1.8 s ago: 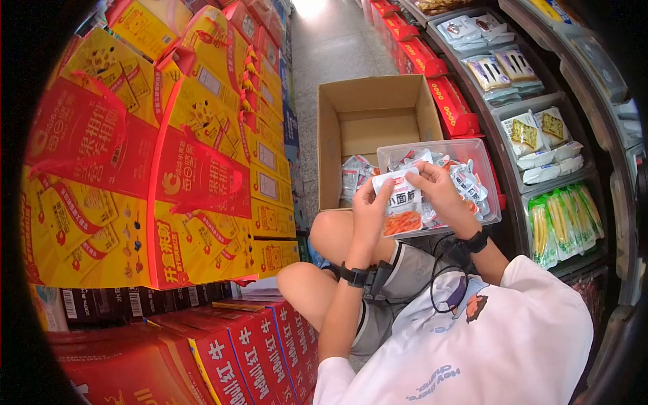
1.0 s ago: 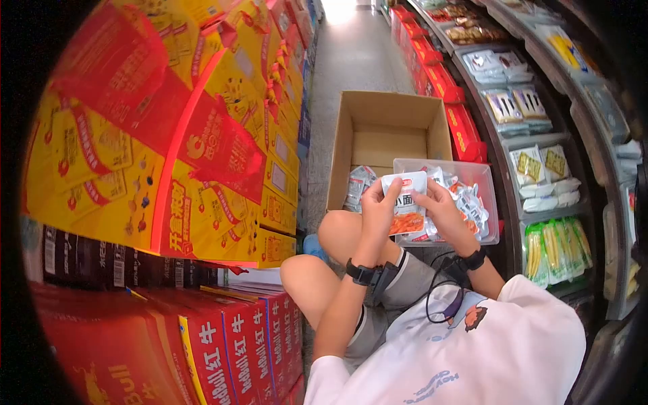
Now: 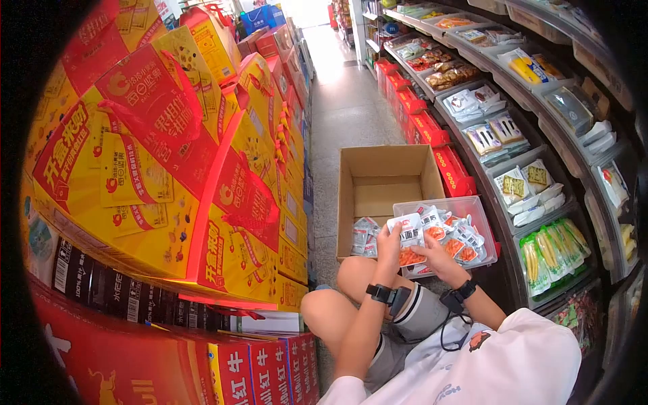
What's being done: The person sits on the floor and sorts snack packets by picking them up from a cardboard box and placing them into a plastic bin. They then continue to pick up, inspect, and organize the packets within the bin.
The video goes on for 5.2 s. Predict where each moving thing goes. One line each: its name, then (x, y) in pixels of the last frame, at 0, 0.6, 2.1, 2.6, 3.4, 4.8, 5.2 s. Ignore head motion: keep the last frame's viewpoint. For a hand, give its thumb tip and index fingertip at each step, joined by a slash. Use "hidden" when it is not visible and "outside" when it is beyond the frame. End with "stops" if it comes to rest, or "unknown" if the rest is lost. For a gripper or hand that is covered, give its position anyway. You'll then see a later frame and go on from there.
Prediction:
white and orange snack packet: (408, 240) (377, 228) hidden hidden hidden hidden hidden
white and orange snack packet: hidden (429, 227) (429, 227) (429, 226) (406, 222) (366, 248) (368, 244)
left hand: (399, 223)/(402, 221) (371, 216)/(368, 213) (379, 210)/(379, 210) (407, 218)/(403, 218) (391, 208)/(397, 205) (337, 231)/(341, 235) (342, 227)/(346, 229)
right hand: (412, 245)/(409, 232) (384, 235)/(377, 220) (386, 221)/(379, 222) (438, 217)/(441, 204) (416, 218)/(417, 203) (365, 268)/(364, 243) (368, 263)/(367, 238)

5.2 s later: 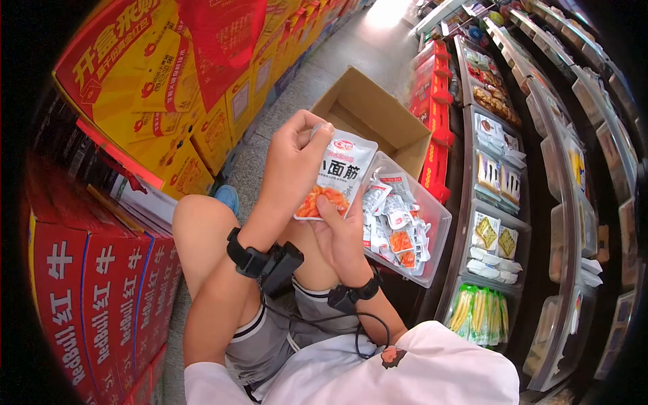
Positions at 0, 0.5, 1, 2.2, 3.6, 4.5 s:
white and orange snack packet: (337, 175) (351, 164) (348, 161) hidden hidden hidden
white and orange snack packet: hidden hidden hidden (400, 213) (431, 209) (418, 210)
left hand: (329, 126)/(329, 132) (341, 158)/(326, 144) (348, 155)/(329, 138) (395, 221)/(392, 213) (426, 210)/(429, 205) (407, 188)/(394, 197)
right hand: (323, 200)/(340, 166) (344, 189)/(347, 163) (355, 170)/(345, 161) (409, 214)/(414, 209) (443, 220)/(466, 200) (436, 225)/(444, 210)

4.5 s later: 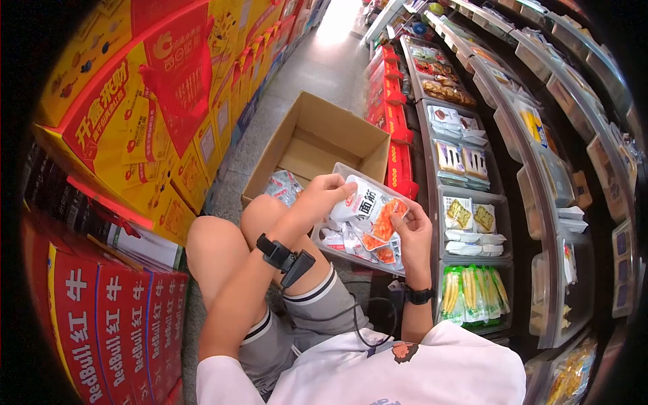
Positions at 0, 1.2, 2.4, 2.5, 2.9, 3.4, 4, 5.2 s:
white and orange snack packet: (372, 205) (365, 211) (366, 195) (360, 194) (330, 177) hidden hidden hidden
left hand: (355, 187)/(347, 198) (344, 169)/(353, 170) (357, 192)/(360, 187) (351, 189)/(352, 184) (318, 175)/(305, 165) (337, 211)/(334, 209) (343, 220)/(330, 221) (346, 211)/(335, 201)
right hand: (392, 214)/(398, 200) (376, 233)/(388, 222) (375, 221)/(381, 209) (372, 217)/(376, 207) (354, 189)/(346, 181) (362, 211)/(359, 204) (382, 231)/(386, 220) (390, 226)/(390, 216)

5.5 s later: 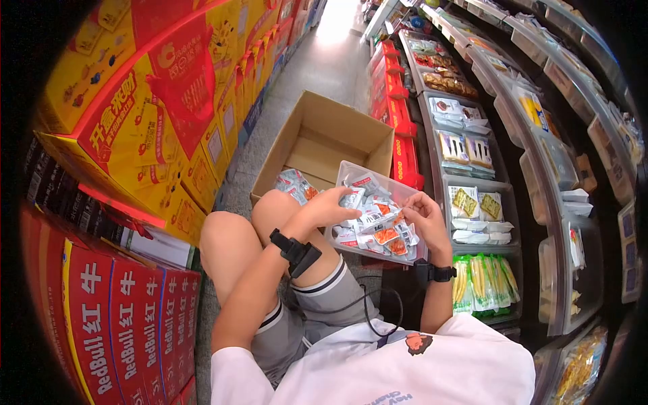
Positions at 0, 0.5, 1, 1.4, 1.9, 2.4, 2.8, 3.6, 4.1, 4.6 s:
white and orange snack packet: (378, 215) (371, 188) (367, 193) (358, 193) (322, 188) (321, 184) (321, 183) (322, 183) (322, 181) (328, 176)
left hand: (357, 210)/(351, 194) (351, 168)/(364, 182) (360, 197)/(358, 190) (354, 191)/(348, 183) (317, 182)/(312, 174) (316, 179)/(315, 169) (317, 180)/(314, 165) (319, 176)/(318, 162) stops
right hand: (405, 210)/(408, 207) (400, 189)/(404, 191) (385, 205)/(389, 195) (374, 206)/(378, 202) (330, 202)/(335, 201) (330, 199)/(323, 188) (329, 197)/(322, 187) (329, 200)/(323, 183) (330, 195)/(322, 184) (337, 191)/(327, 188)

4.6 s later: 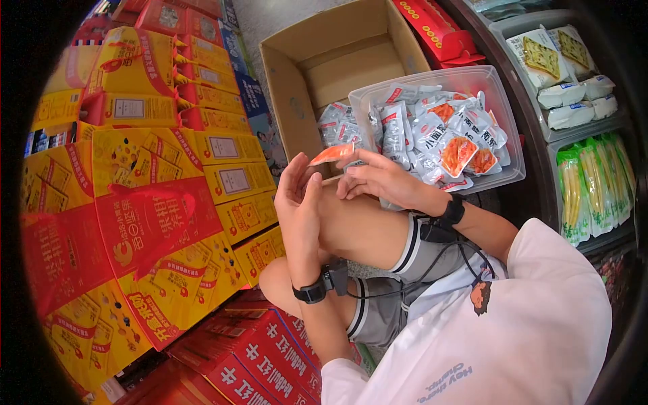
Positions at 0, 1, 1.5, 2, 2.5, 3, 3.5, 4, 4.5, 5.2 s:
white and orange snack packet: hidden (376, 129) (380, 140) (338, 180) (314, 209) (296, 239) (312, 243) (340, 156) hidden hidden
left hand: (317, 175)/(303, 155) (383, 159)/(375, 136) (396, 178)/(361, 137) (301, 196)/(283, 168) (289, 235)/(263, 203) (276, 275)/(247, 254) (294, 269)/(271, 244) (335, 168)/(326, 154) (326, 161)/(320, 148) (416, 147)/(400, 132)
right hand: (353, 169)/(341, 168) (379, 150)/(386, 145) (394, 134)/(404, 139) (396, 194)/(369, 191) (358, 225)/(345, 212) (341, 242)/(343, 226) (343, 249)/(324, 218) (350, 162)/(343, 158) (349, 154)/(341, 152) (434, 153)/(433, 130)

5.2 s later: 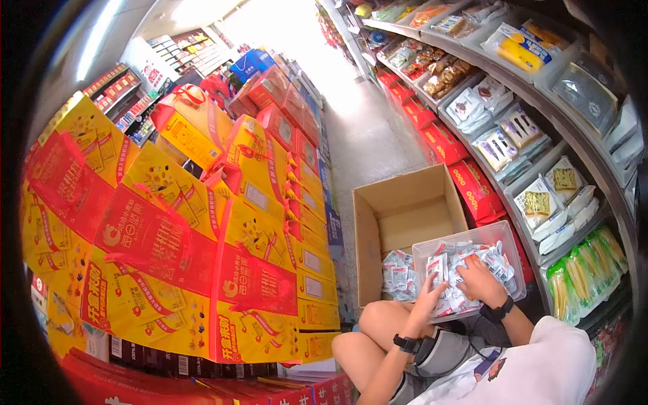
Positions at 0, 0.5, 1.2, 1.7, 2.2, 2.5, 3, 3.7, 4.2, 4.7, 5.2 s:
white and orange snack packet: hidden hidden (462, 272) (403, 283) (381, 287) (378, 283) (385, 275) hidden hidden hidden hidden
white and orange snack packet: hidden hidden hidden hidden hidden hidden hidden hidden (429, 269) (427, 268) (404, 275)
left hand: (447, 281)/(439, 273) (442, 284)/(439, 276) (442, 291)/(436, 281) (396, 288)/(398, 280) (372, 288)/(375, 281) (370, 284)/(373, 278) (379, 276)/(379, 270) (380, 273)/(381, 271) (427, 282)/(428, 275) (425, 281)/(428, 277) (389, 272)/(402, 266)
right hand: (459, 286)/(460, 271) (459, 286)/(455, 264) (461, 286)/(462, 257) (413, 281)/(408, 263) (390, 277)/(385, 270) (387, 275)/(382, 266) (398, 271)/(396, 261) (406, 267)/(402, 259) (433, 268)/(437, 257) (436, 258)/(434, 257) (422, 279)/(425, 284)

